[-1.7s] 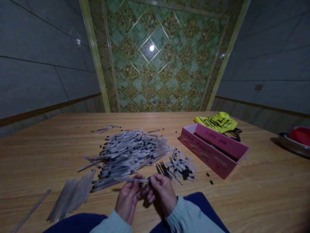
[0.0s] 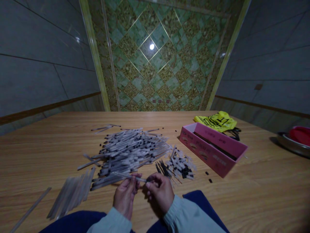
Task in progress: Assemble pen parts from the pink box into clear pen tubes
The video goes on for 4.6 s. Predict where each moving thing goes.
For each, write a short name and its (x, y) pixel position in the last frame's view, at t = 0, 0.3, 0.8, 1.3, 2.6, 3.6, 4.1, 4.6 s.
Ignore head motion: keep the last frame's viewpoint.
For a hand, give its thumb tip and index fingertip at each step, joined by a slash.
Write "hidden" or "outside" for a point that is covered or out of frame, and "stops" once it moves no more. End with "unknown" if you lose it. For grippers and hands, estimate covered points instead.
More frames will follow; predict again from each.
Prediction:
clear pen with black tip: (131, 177) (131, 177) (128, 176) (132, 176) (135, 178) (134, 189) (137, 178) hidden
left hand: (137, 177)/(137, 175) (137, 178)/(138, 175) (135, 175)/(134, 174) (136, 175)/(137, 174) (138, 177)/(141, 178) (148, 184)/(149, 189) (141, 176)/(143, 173) (69, 186)/(70, 190)
right hand: (144, 183)/(149, 182) (146, 179)/(146, 186) (155, 174)/(155, 178) (144, 183)/(147, 188) (141, 192)/(144, 195) (162, 174)/(164, 184) (142, 191)/(145, 200) (135, 207)/(138, 206)

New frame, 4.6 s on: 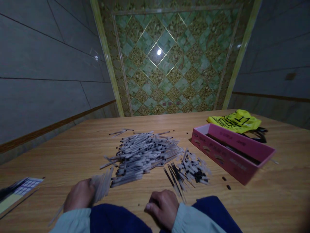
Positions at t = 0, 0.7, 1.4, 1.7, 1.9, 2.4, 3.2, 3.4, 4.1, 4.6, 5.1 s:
clear pen with black tip: hidden hidden (142, 168) (144, 170) (144, 171) (143, 173) stops
left hand: (94, 182)/(94, 186) (125, 179)/(130, 178) (143, 166)/(144, 161) (145, 171)/(144, 167) (147, 172)/(146, 169) (147, 173)/(147, 172) (147, 174)/(146, 173) (147, 174)/(146, 173) (147, 174)/(146, 173) stops
right hand: (148, 206)/(151, 205) (182, 164)/(181, 166) (161, 175)/(161, 172) (167, 169)/(161, 174) (167, 168)/(162, 177) (161, 175)/(162, 188) (158, 181)/(160, 180) (161, 176)/(161, 185) (160, 176)/(160, 185) (160, 181)/(159, 183) (161, 184)/(158, 188)

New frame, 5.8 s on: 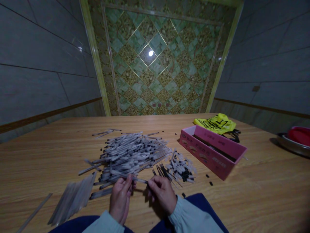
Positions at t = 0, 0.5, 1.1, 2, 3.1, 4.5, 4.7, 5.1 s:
clear pen with black tip: (130, 177) (130, 177) (129, 177) (139, 183) hidden hidden hidden hidden
clear pen with black tip: hidden hidden hidden hidden hidden (135, 182) (134, 182) (135, 189)
left hand: (133, 176)/(132, 177) (134, 176)/(132, 177) (132, 175)/(132, 171) (133, 186)/(145, 180) (114, 190)/(115, 190) (137, 180)/(138, 180) (138, 180)/(138, 180) (134, 188)/(135, 186)
right hand: (148, 179)/(149, 190) (146, 184)/(148, 188) (178, 165)/(178, 165) (150, 179)/(152, 187) (170, 162)/(168, 166) (147, 191)/(144, 201) (145, 193)/(143, 203) (149, 200)/(151, 220)

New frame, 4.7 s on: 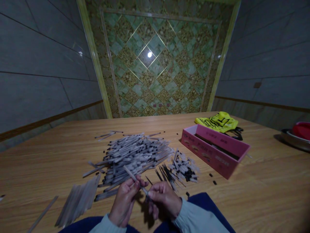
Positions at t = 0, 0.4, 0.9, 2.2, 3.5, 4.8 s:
clear pen with black tip: (138, 183) (138, 190) (138, 183) (139, 191) (137, 183) hidden
left hand: (141, 181)/(141, 181) (137, 189)/(139, 187) (140, 180)/(141, 179) (139, 187)/(138, 185) (138, 178)/(138, 176) (83, 193)/(86, 194)
right hand: (149, 194)/(147, 204) (153, 200)/(156, 220) (145, 196)/(152, 206) (149, 199)/(144, 214) (141, 200)/(148, 207) (153, 188)/(155, 193)

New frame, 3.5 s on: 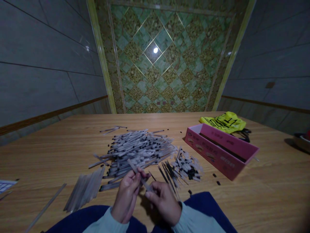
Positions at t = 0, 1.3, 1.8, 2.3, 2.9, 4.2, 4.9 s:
bunch of clear pen tubes: (85, 190) (85, 190) (82, 192) (63, 199) (72, 193) stops
left hand: (142, 172)/(142, 171) (89, 182)/(91, 184) (96, 181)/(94, 174) (102, 176)/(103, 169) (156, 198)/(160, 186) (168, 206)/(170, 186) (159, 200)/(163, 197)
right hand: (144, 193)/(151, 200) (155, 183)/(158, 188) (156, 184)/(158, 190) (178, 164)/(179, 165) (176, 172)/(176, 172) (174, 170)/(175, 170) (169, 177)/(169, 170)

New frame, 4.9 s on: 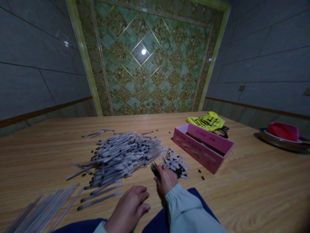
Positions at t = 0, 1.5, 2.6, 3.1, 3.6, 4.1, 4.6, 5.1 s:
clear pen with black tip: hidden hidden hidden (105, 181) (119, 180) (123, 181) stops
bunch of black ink refills: (156, 172) (164, 169) stops
left hand: (147, 204)/(151, 200) (132, 191)/(139, 187) (133, 191)/(138, 188) (103, 171)/(105, 170) (115, 175)/(114, 173) (122, 176)/(119, 174) stops
right hand: (158, 178)/(158, 171) (143, 183)/(148, 196) (142, 180)/(143, 197) (174, 159)/(175, 161) (138, 183)/(134, 198) (137, 186)/(138, 199) (135, 188)/(138, 197) (134, 193)/(139, 192)

